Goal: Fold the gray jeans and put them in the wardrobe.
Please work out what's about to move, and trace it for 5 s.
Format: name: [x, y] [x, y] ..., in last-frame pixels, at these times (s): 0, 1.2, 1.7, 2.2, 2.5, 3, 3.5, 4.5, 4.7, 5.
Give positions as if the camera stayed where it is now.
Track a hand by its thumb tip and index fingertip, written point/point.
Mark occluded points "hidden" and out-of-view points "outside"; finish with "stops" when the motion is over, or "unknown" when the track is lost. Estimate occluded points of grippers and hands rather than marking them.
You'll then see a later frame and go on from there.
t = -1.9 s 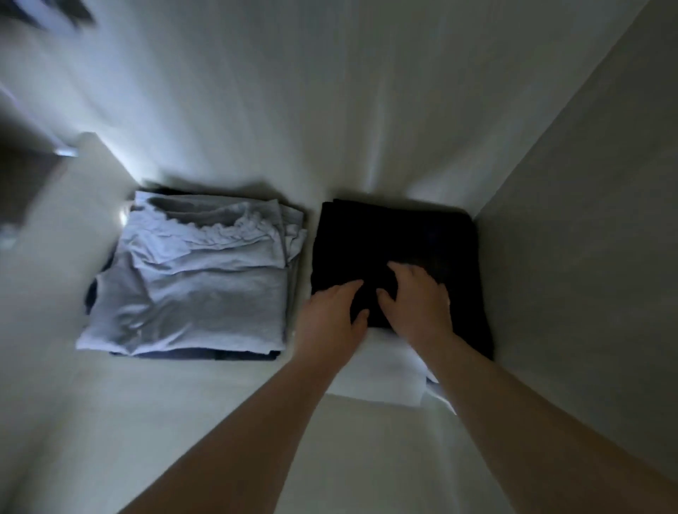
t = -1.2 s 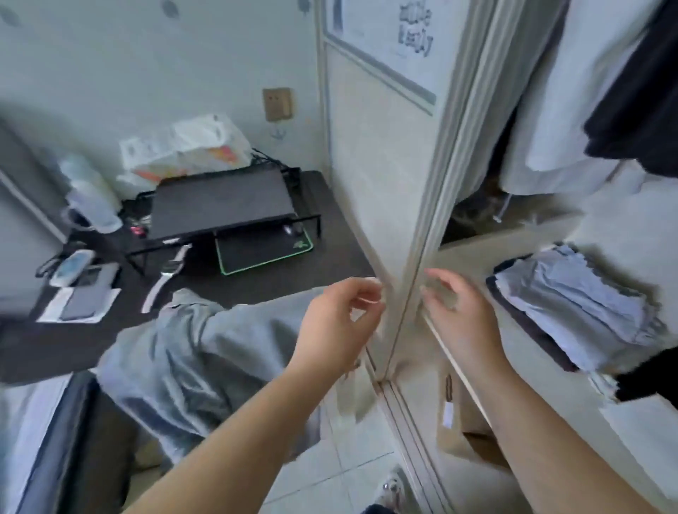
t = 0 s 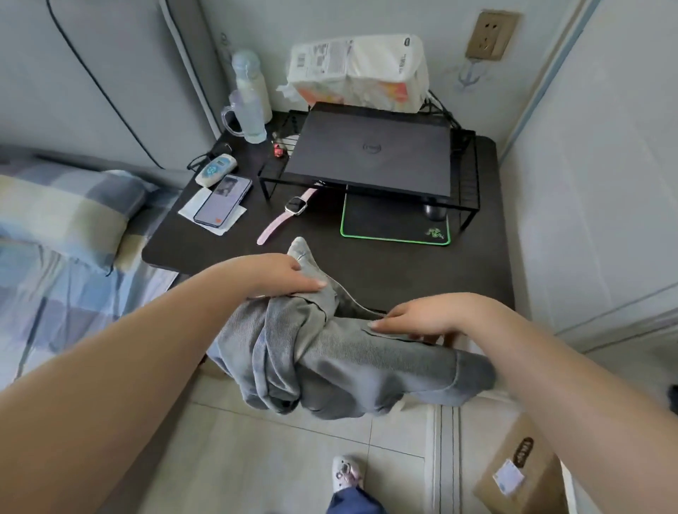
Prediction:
gray jeans: [334, 350] [275, 395] outside hidden hidden hidden hidden hidden hidden hidden
left hand: [325, 283]/[302, 270] outside unknown
right hand: [364, 322]/[383, 330] outside unknown

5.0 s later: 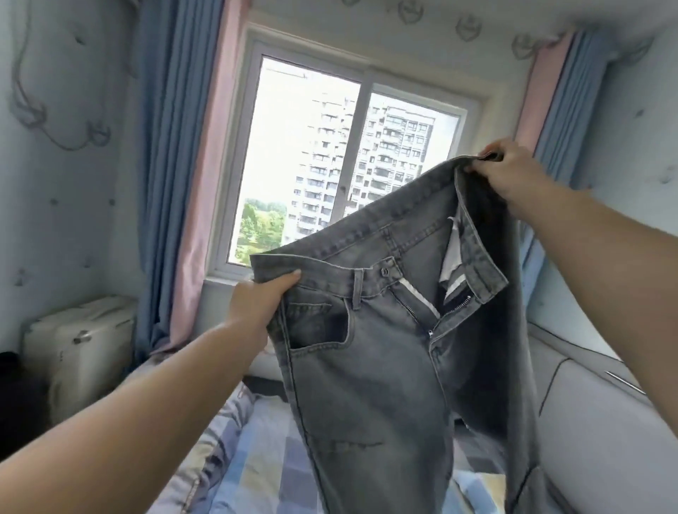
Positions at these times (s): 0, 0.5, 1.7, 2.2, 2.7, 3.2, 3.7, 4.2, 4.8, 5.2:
gray jeans: [408, 355] outside outside outside outside outside outside outside outside outside
left hand: [303, 273]/[289, 277] outside outside outside outside outside outside outside outside outside
right hand: [464, 162]/[474, 153] [211, 400]/[209, 394] outside outside outside outside outside outside outside outside

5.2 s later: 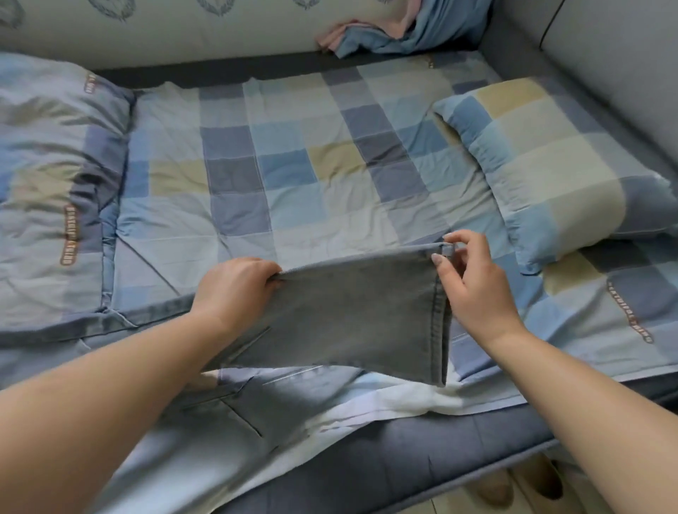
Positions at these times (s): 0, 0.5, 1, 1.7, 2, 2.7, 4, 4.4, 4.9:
gray jeans: [238, 355] [281, 326] [240, 341] [203, 372] [213, 411] [255, 356] [133, 427] [108, 450] [27, 492]
left hand: [278, 273]/[276, 274] [303, 243]/[303, 232] [300, 362]/[298, 359] [293, 376]/[289, 374] [286, 364]/[284, 366] [307, 364]/[304, 343] outside outside outside
right hand: [434, 257]/[441, 244] [391, 211]/[393, 209] [402, 353]/[392, 343] [415, 347]/[412, 340] [443, 364]/[445, 344] [401, 362]/[408, 351] outside outside outside

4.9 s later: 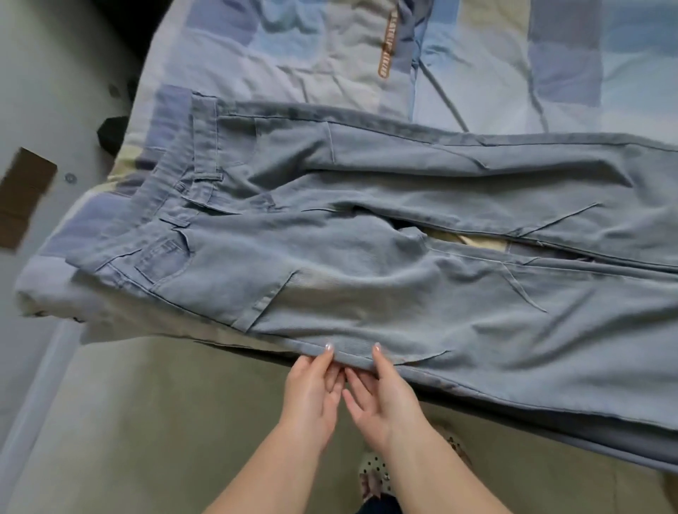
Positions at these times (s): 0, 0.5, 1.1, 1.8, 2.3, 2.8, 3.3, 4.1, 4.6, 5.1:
gray jeans: [392, 254] [332, 200] [335, 156] [346, 148] [363, 141] [398, 132] [527, 191] [666, 184] [585, 180] [587, 192]
left hand: [334, 350]/[331, 351] [161, 250]/[154, 256] [189, 137]/[190, 159] [250, 114]/[241, 107] [271, 142]/[261, 114] [438, 200]/[443, 190] [577, 293]/[561, 293] outside [674, 259]/outside [644, 284]/[665, 274]
right hand: [365, 349]/[354, 356] [379, 300]/[375, 302] [399, 129]/[394, 125] [414, 90]/[408, 92] [384, 107]/[388, 103] [608, 200]/[602, 184] outside outside outside outside

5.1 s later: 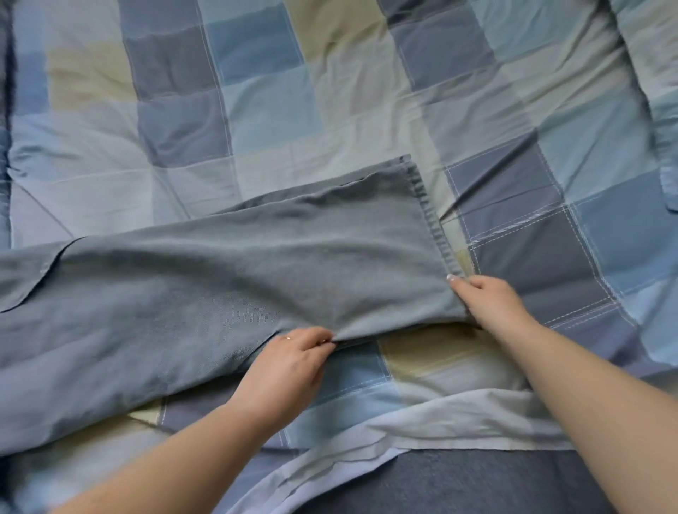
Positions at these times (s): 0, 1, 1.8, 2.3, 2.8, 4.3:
gray jeans: [201, 302] [334, 281] [256, 285] outside outside [11, 373]
left hand: [312, 376]/[330, 352] [390, 172]/[387, 171] [393, 151]/[397, 139] outside outside [32, 266]/[48, 247]
right hand: [448, 273]/[471, 297] [442, 296]/[454, 307] [451, 298]/[464, 290] outside outside [51, 435]/[55, 414]

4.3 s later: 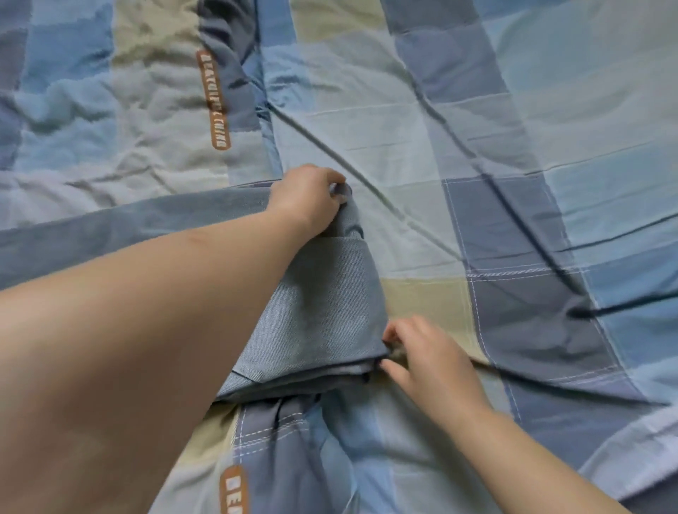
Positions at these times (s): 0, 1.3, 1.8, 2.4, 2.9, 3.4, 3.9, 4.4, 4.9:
gray jeans: [297, 302] [180, 288] [167, 304] [145, 312] outside outside outside [37, 335] [54, 331]
left hand: [342, 190]/[344, 174] [335, 287]/[324, 240] [257, 378]/[265, 368] [261, 325]/[239, 271] [23, 274]/[99, 266] outside outside/[3, 190] [69, 201]/[81, 195] [78, 177]/[88, 184]
right hand: [379, 365]/[382, 343] [354, 318]/[370, 300] [362, 310]/[369, 301] [344, 329]/[328, 306] outside outside [109, 422]/[95, 388] [93, 385]/[93, 371] [95, 422]/[94, 414]

